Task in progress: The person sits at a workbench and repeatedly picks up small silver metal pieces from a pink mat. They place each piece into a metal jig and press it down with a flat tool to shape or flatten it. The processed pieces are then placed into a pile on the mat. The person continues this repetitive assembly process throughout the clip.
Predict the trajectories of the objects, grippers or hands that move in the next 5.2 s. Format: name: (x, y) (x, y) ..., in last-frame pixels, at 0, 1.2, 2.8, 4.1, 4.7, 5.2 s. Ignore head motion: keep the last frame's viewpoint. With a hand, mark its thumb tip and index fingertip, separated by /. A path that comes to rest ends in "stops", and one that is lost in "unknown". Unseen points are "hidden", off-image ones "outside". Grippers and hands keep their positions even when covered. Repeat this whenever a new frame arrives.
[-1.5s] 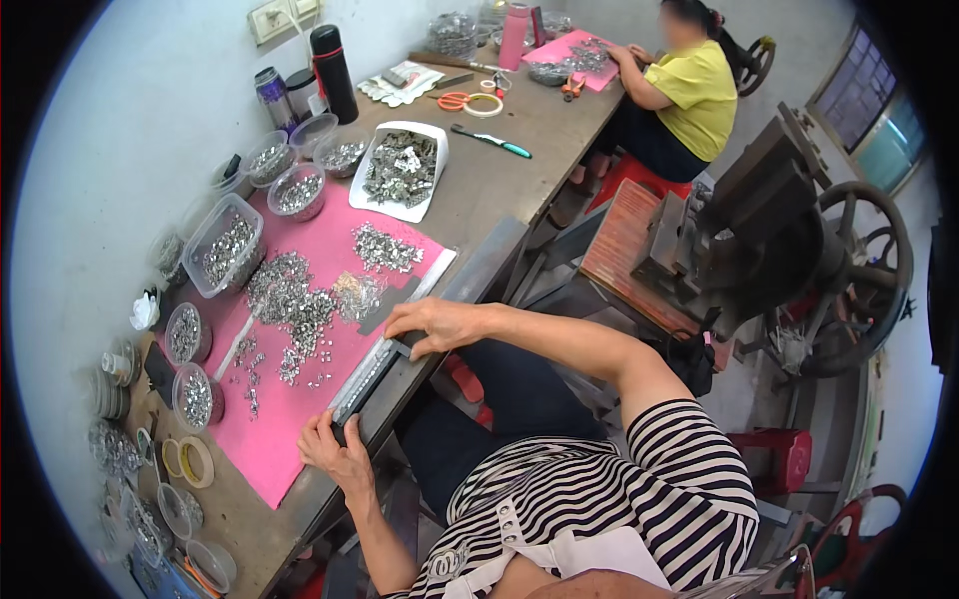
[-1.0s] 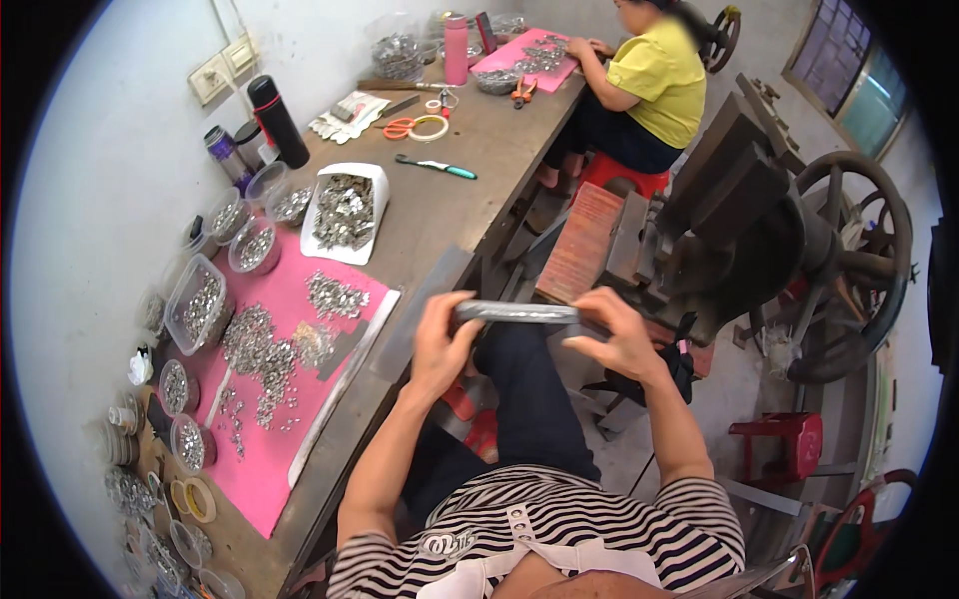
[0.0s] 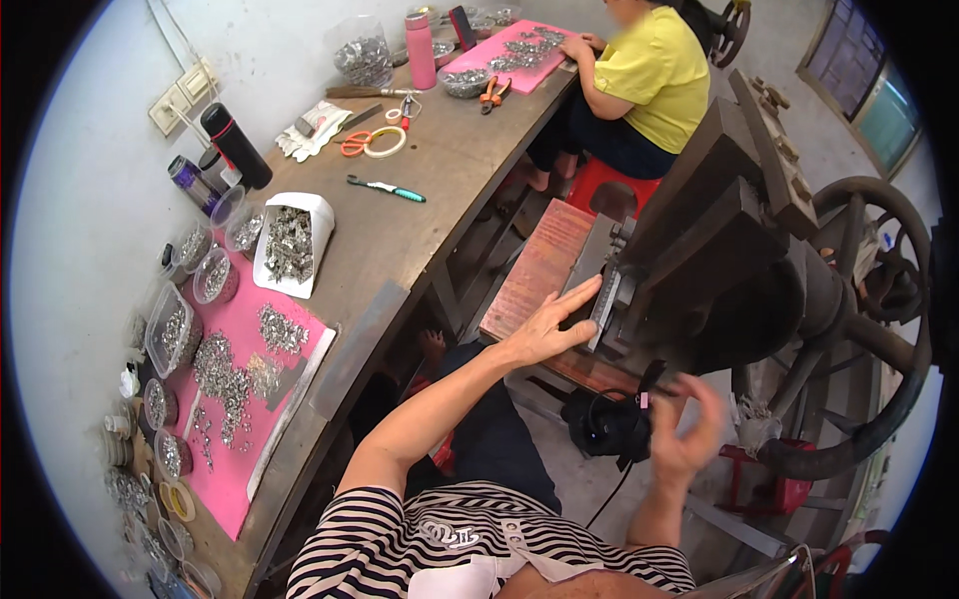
dark metal jig bar: (602, 311) (608, 293) (619, 291) (303, 431) (296, 442) (295, 435)
flat silver metal strip: (605, 308) hidden hidden hidden (259, 510) (248, 505)
large iron press handwheel: (847, 322) (851, 330) hidden (824, 337) stops
left hand: (597, 331)/(596, 278) (614, 345)/(613, 267) (606, 304)/(610, 283) (291, 452)/(280, 440) (266, 515)/(260, 503) (297, 463)/(269, 454)
right hand: (657, 400)/(687, 380) (881, 411)/(881, 406) unknown

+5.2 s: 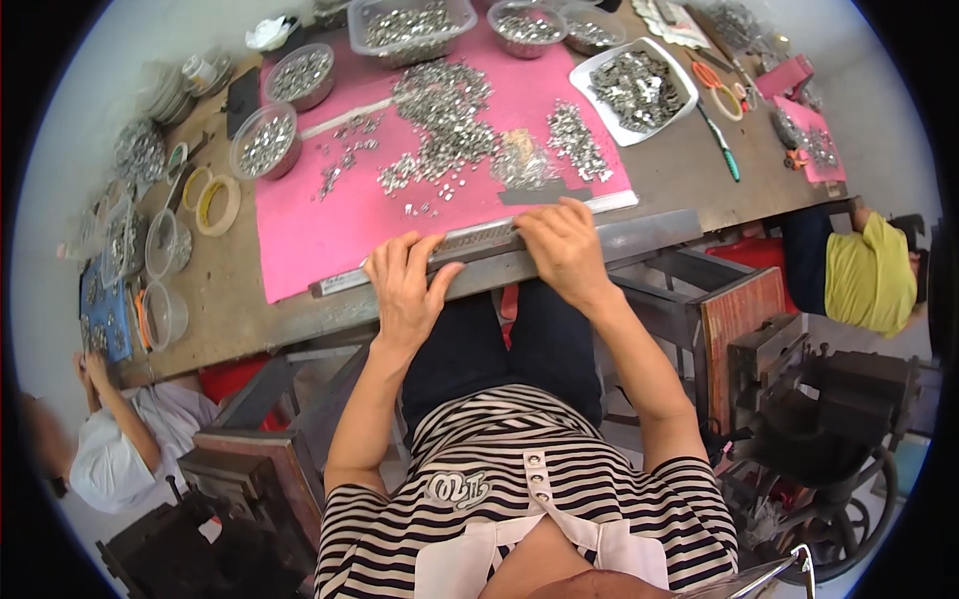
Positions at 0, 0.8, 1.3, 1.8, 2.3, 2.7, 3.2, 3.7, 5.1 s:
left hand: (457, 268)/(436, 236) (493, 215)/(488, 192) (538, 143)/(535, 139) (536, 146)/(534, 143) (538, 150)/(536, 147) (541, 154)/(539, 148) (531, 152)/(526, 150) (472, 205)/(476, 201) (488, 238)/(487, 232)
right hand: (524, 237)/(523, 220) (566, 160)/(558, 150) (576, 169)/(574, 159) (565, 166)/(564, 158) (559, 166)/(565, 161) (562, 168)/(566, 162) (550, 202)/(555, 197) (509, 238)/(513, 231) (580, 177)/(580, 170)

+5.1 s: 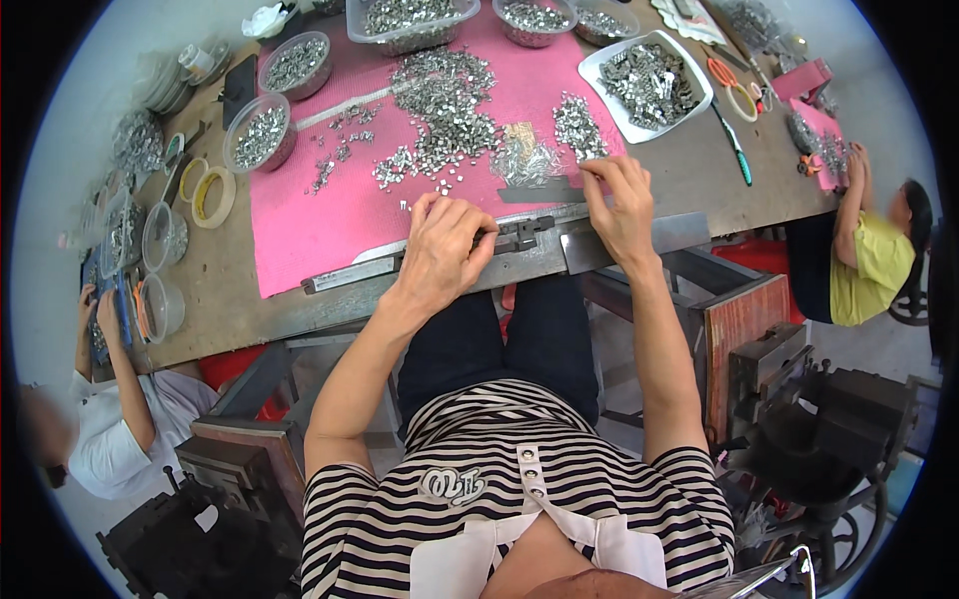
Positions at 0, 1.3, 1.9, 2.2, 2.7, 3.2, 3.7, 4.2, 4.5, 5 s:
dark metal jig bar: (498, 238) (498, 238) (498, 238) (498, 238) (487, 242) (483, 242) (464, 247) stops
left hand: (486, 236)/(485, 230) (481, 236)/(484, 227) (487, 239)/(486, 230) (490, 239)/(486, 229) (490, 233)/(482, 218) (458, 240)/(460, 231) (397, 207)/(387, 174) (370, 223)/(367, 212) (383, 205)/(378, 200) (378, 206)/(375, 203)
right hand: (586, 174)/(586, 167) (594, 184)/(595, 179) (586, 204)/(587, 198) (583, 197)/(585, 192) (522, 232)/(525, 226) (520, 227)/(518, 217) (508, 224)/(509, 211) (436, 189)/(422, 179) (417, 192)/(409, 187) (426, 196)/(426, 191)

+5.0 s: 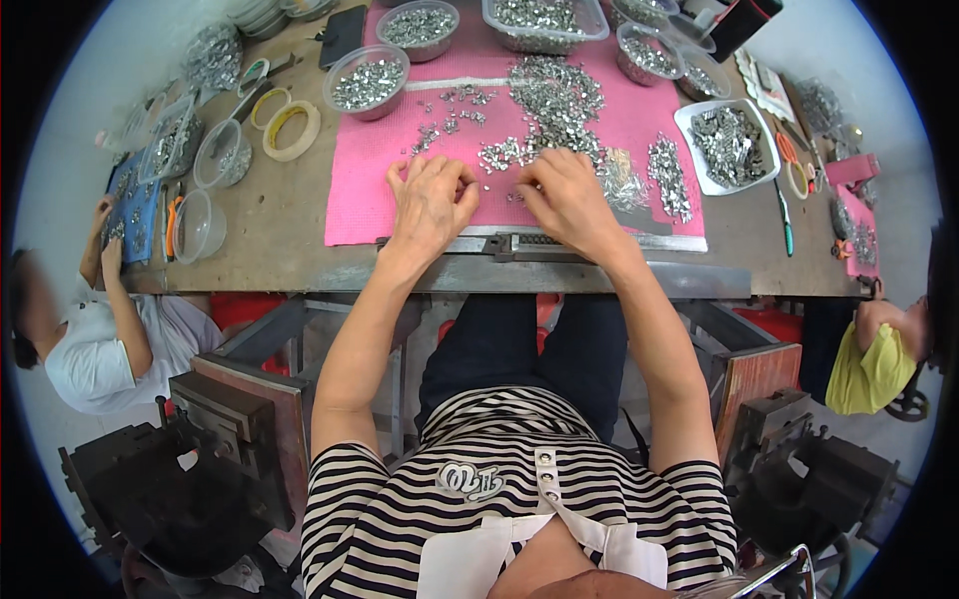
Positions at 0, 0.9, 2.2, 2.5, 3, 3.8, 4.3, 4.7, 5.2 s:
left hand: (469, 187)/(468, 183) (513, 241)/(510, 233) (486, 188)/(484, 183) (500, 222)/(498, 217) (522, 247)/(524, 237) (519, 244)/(519, 234) (518, 233)/(516, 217) (486, 208)/(482, 174) (469, 179)/(468, 173)
right hand: (523, 190)/(525, 185) (545, 246)/(548, 239) (509, 198)/(514, 196) (551, 222)/(554, 216) (552, 248)/(552, 240) (543, 201)/(546, 195) (557, 249)/(559, 240) (570, 240)/(565, 226) (522, 181)/(506, 163)

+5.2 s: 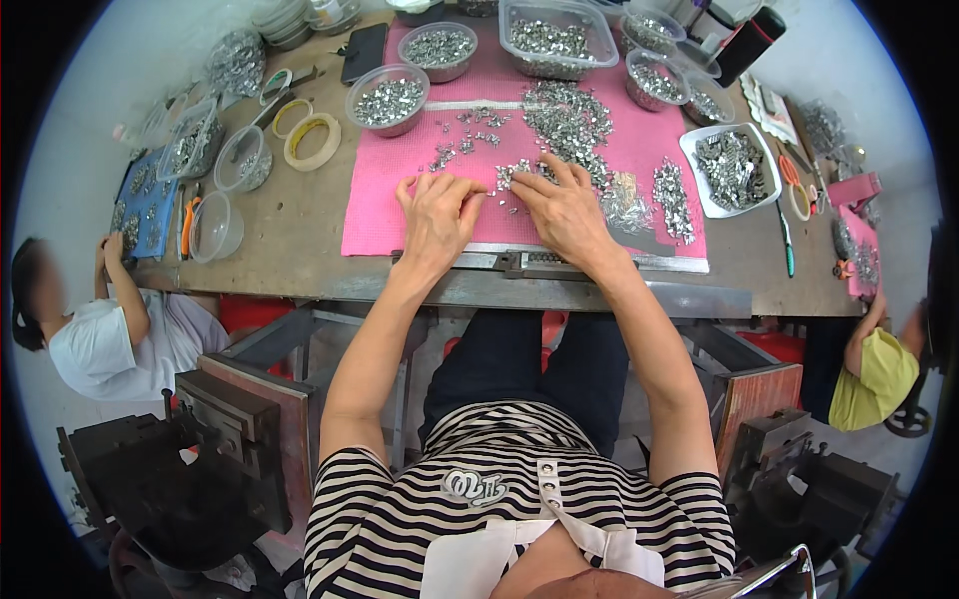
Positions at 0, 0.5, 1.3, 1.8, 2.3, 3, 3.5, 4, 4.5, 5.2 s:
left hand: (480, 199)/(479, 192) (481, 197)/(478, 193) (475, 198)/(474, 194) (517, 232)/(515, 227) (551, 262)/(552, 254) (487, 196)/(486, 191) (547, 247)/(545, 241) (559, 259)/(561, 252) (511, 276)/(499, 263) (514, 263)/(508, 249)
right hand: (531, 202)/(516, 184) (545, 203)/(539, 196) (537, 198)/(540, 193) (567, 234)/(573, 230) (573, 267)/(576, 259) (522, 202)/(528, 196) (582, 238)/(587, 233) (596, 263)/(599, 254) (605, 288)/(617, 269) (610, 277)/(615, 257)

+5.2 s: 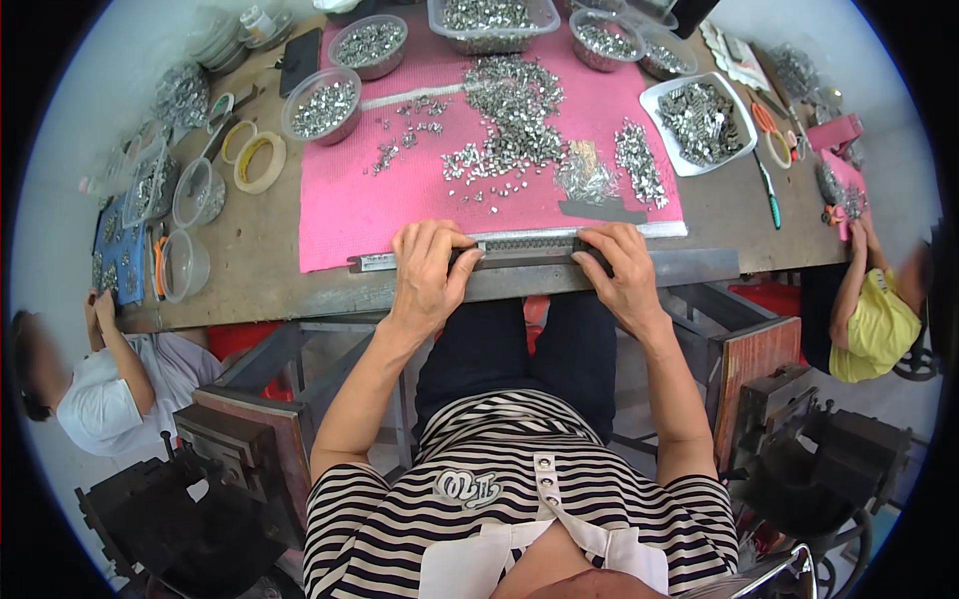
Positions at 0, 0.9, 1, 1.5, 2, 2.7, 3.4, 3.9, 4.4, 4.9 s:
left hand: (476, 252)/(467, 239) (510, 233)/(501, 189) (502, 251)/(499, 211) (495, 215)/(495, 206) (505, 241)/(499, 231) (510, 245)/(509, 230) (516, 248)/(512, 229) (528, 243)/(515, 225) (525, 250)/(520, 231) (520, 241)/(518, 231)
right hand: (581, 253)/(583, 232) (540, 221)/(522, 197) (552, 228)/(535, 208) (538, 206)/(540, 197) (535, 226)/(538, 224) (525, 212)/(528, 206) (531, 238)/(534, 234) (518, 194)/(525, 191) (535, 211)/(539, 207) (542, 237)/(541, 232)

